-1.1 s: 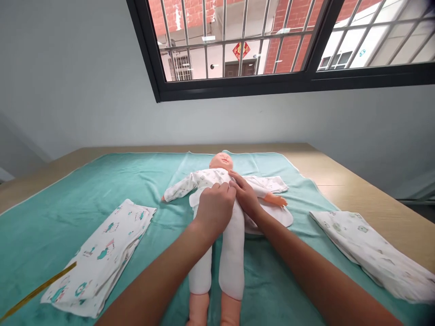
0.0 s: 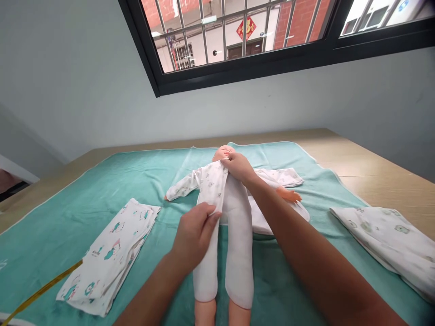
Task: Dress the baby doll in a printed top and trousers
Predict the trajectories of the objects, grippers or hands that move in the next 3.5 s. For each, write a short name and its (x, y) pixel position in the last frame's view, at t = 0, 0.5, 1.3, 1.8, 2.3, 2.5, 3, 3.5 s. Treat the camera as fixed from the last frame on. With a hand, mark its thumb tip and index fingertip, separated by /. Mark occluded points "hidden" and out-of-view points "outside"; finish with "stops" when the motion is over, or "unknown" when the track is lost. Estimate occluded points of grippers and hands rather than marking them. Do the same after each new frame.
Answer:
baby doll: (227, 201) (227, 201) (227, 201) (224, 203) (215, 200) (213, 198) stops
white printed baby top: (215, 183) (221, 186) (221, 179) (229, 180) (226, 178) (246, 182) (262, 180) (257, 182)
left hand: (216, 212)/(215, 224) (246, 224)/(245, 230) (247, 182)/(249, 184) (272, 198)/(274, 186) (263, 182)/(270, 178) (253, 181)/(256, 176) (260, 185)/(255, 171) (258, 173)/(254, 168)
right hand: (225, 161)/(231, 165) (229, 160)/(230, 164) (248, 143)/(245, 143) (270, 175)/(275, 178) (271, 172)/(277, 171) (272, 156)/(282, 158) (278, 147)/(275, 146) (286, 166)/(278, 158)

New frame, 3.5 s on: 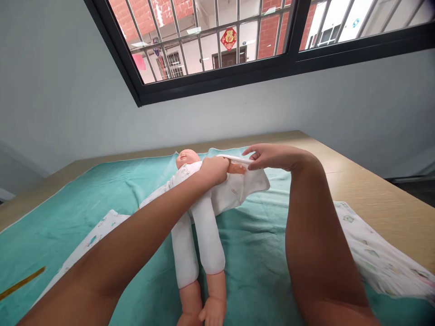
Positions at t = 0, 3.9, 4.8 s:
baby doll: (190, 201) (197, 209) (184, 206)
white printed baby top: (224, 186) (204, 187) (199, 188)
left hand: (230, 176)/(227, 172) (209, 163)/(216, 158) (191, 204)/(191, 192)
right hand: (249, 169)/(244, 162) (199, 207)/(195, 205) (244, 183)/(241, 181)

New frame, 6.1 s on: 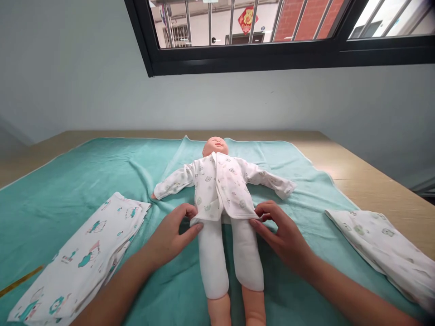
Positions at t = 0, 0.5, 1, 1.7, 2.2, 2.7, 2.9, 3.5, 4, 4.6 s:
white printed baby top: (221, 187) (222, 185) (223, 186) (224, 188) (221, 180) (221, 187) (223, 188) (254, 202) stops
white printed baby trousers: (384, 249) (384, 249) (384, 249) (384, 249) (384, 249) (384, 249) (384, 249) (384, 249) (387, 249) (397, 251)
left hand: (200, 222)/(199, 219) (197, 215)/(189, 221) (198, 227)/(197, 226) (218, 223)/(217, 205) (182, 187)/(183, 182) (177, 189)/(173, 177) (200, 200)/(200, 180) (201, 194)/(197, 181) (198, 200)/(197, 188) (328, 288)/(325, 246)
right hand: (255, 221)/(254, 216) (264, 217)/(263, 218) (260, 231)/(267, 240) (250, 224)/(243, 209) (258, 190)/(257, 193) (265, 191)/(266, 184) (272, 195)/(267, 185) (248, 201)/(241, 186) (401, 285)/(388, 252) outside

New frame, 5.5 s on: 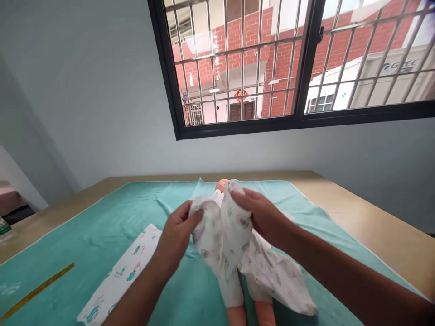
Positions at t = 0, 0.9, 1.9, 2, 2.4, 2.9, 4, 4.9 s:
white printed baby trousers: (235, 240) (236, 233) (219, 255) (219, 257) (225, 255) (221, 243) (219, 242) (218, 226)
left hand: (200, 207)/(203, 209) (212, 209)/(214, 209) (206, 202)/(207, 197) (211, 203)/(212, 194) (236, 204)/(235, 206) (225, 195)/(221, 194) (237, 212)/(236, 212) (216, 189)/(223, 193)
right hand: (235, 186)/(233, 200) (239, 208)/(248, 215) (231, 200)/(228, 200) (230, 201)/(228, 199) (233, 203)/(239, 207) (231, 213)/(240, 215) (232, 193)/(234, 201) (235, 202)/(236, 203)

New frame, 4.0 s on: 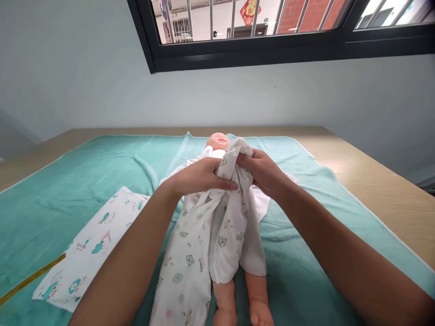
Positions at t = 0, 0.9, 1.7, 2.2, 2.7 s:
white printed baby trousers: (207, 222) (207, 199) (216, 204) (210, 190) (208, 190)
left hand: (238, 182)/(235, 179) (206, 145)/(218, 152) (230, 179)/(228, 179) (216, 147)/(231, 158) (216, 159)/(229, 154)
right hand: (232, 153)/(233, 164) (235, 166)/(236, 167) (232, 164)/(230, 170) (236, 159)/(238, 173) unknown

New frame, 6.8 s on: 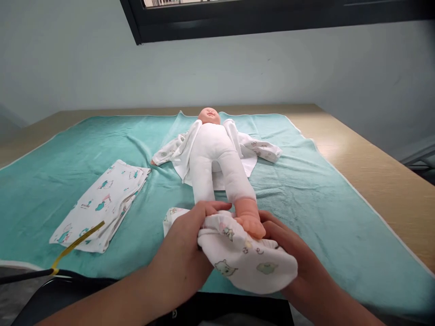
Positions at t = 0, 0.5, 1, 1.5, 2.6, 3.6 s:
white printed baby trousers: (238, 254) (257, 242) (248, 211) (246, 212) (217, 198) (213, 214)
right hand: (249, 254)/(237, 239) (273, 245)/(260, 224) (263, 212)/(255, 198) (250, 224)/(253, 183) (252, 179)/(241, 172) (244, 180)/(235, 175)

